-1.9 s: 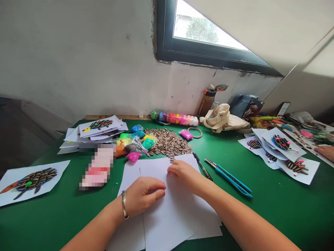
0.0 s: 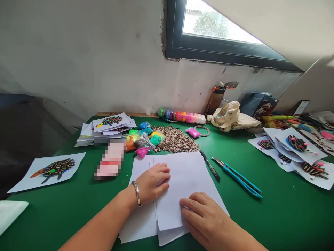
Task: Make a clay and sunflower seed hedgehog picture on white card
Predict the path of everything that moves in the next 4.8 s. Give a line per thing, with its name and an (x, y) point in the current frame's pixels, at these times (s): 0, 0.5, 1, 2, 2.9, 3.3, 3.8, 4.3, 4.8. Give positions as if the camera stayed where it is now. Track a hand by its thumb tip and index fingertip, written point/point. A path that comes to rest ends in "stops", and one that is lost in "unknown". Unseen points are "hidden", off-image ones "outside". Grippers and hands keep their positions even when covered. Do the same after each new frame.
white card sheet: (176, 191) (176, 193) (177, 189) (171, 176) (170, 171) (170, 166) (172, 161) (175, 162) (175, 162)
left hand: (167, 185)/(173, 183) (168, 185)/(173, 182) (169, 184)/(173, 181) (161, 169)/(161, 156) (162, 159)/(164, 156) (158, 154)/(159, 155) (160, 151)/(159, 152) (161, 154)/(161, 157) (163, 154)/(161, 161)
right hand: (189, 219)/(184, 221) (183, 226)/(181, 221) (186, 223)/(181, 230) (176, 164)/(175, 167) (173, 160)/(174, 164) (181, 155)/(185, 140) (188, 148)/(188, 157) (190, 146)/(188, 154) (190, 146)/(190, 155)

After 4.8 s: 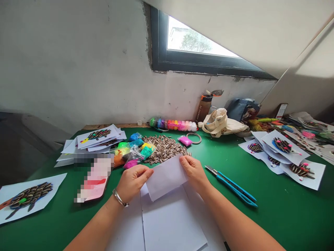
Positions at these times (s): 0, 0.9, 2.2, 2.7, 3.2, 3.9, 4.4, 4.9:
white card sheet: (166, 178) (161, 191) (162, 191) (162, 191) (163, 184) (162, 174) (160, 173) (157, 170)
left hand: (153, 169)/(152, 177) (157, 175)/(156, 182) (158, 175)/(155, 184) (159, 175)/(157, 184) (157, 170)/(155, 176) (152, 165)/(152, 169) (151, 165)/(150, 171) (146, 162)/(145, 167)
right hand: (181, 158)/(182, 167) (174, 165)/(179, 176) (174, 165)/(176, 173) (174, 164)/(176, 173) (183, 157)/(176, 164) (168, 170)/(163, 167) (173, 167)/(168, 174) (163, 182)/(165, 194)

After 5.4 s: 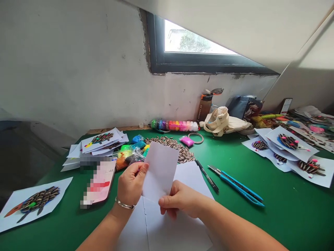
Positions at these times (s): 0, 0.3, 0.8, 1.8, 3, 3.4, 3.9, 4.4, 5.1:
white card sheet: (160, 172) (159, 175) (164, 180) (170, 195) (169, 191) (168, 186) (168, 186) stops
blue utility knife: (237, 186) (237, 186) (237, 186) (237, 186) (235, 186) (221, 191) (217, 196) (215, 199) (210, 191)
left hand: (148, 164)/(148, 167) (148, 165)/(149, 167) (153, 168)/(154, 172) (158, 175)/(158, 180) (182, 207)/(184, 187) (182, 207)/(185, 188) (180, 204)/(184, 188) (172, 198)/(179, 186) (172, 197)/(179, 186)
right hand: (160, 202)/(163, 213) (167, 188)/(167, 201) (183, 159)/(187, 170) (177, 167)/(185, 174) (230, 182)/(231, 177) (222, 193)/(214, 179) (217, 197)/(207, 186) (217, 202)/(205, 190) (208, 191)/(200, 181)

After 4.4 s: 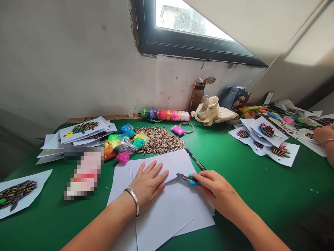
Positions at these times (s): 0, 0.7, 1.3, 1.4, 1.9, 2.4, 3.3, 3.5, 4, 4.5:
blue utility knife: (201, 183) (197, 176) (193, 176) (193, 176) (196, 182) (194, 187) (186, 194) (190, 193) (180, 194) (172, 193)
left hand: (162, 184)/(169, 173) (161, 184)/(169, 173) (164, 185)/(169, 167) (164, 185)/(168, 166) unknown
right hand: (202, 185)/(193, 175) (195, 176)/(188, 168) (194, 177)/(185, 170) (194, 177)/(184, 169) (196, 183)/(187, 176) (193, 186)/(184, 179) (190, 196)/(181, 186) (192, 194)/(184, 184) (180, 193)/(172, 185) (173, 198)/(167, 196)

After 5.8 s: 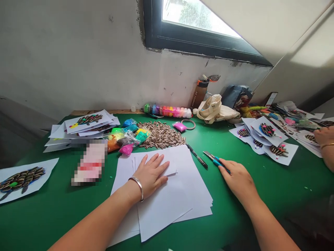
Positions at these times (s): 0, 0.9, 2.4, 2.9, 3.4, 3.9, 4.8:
white card sheet: (156, 169) (159, 166) (164, 174) (161, 174) (159, 175) (162, 173) (158, 175)
left hand: (167, 178)/(170, 164) (155, 163)/(158, 166) (172, 189)/(175, 168) (173, 186)/(168, 163) (167, 180)/(166, 163) (160, 181)/(152, 161) (145, 170)/(145, 162)
right hand: (222, 167)/(219, 160) (173, 157)/(169, 161) (171, 154)/(175, 157) (171, 155)/(175, 158) (167, 164)/(166, 167) (174, 160)/(172, 164) (195, 146)/(190, 137)

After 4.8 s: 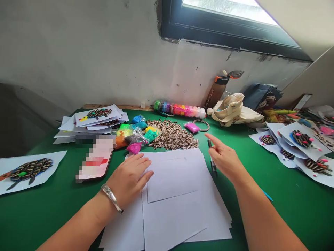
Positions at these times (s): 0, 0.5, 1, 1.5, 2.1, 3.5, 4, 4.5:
black pen: (212, 158) (198, 170) (181, 171) (179, 172) (178, 173) (185, 166) (186, 163) (186, 163)
left hand: (152, 173)/(152, 163) (156, 194)/(156, 165) stops
right hand: (211, 150)/(204, 139) (181, 162)/(177, 162) (167, 174)/(166, 176) (165, 176)/(164, 177) (164, 176)/(162, 176) (171, 166)/(171, 170) (172, 165)/(172, 168) (174, 164)/(173, 168)

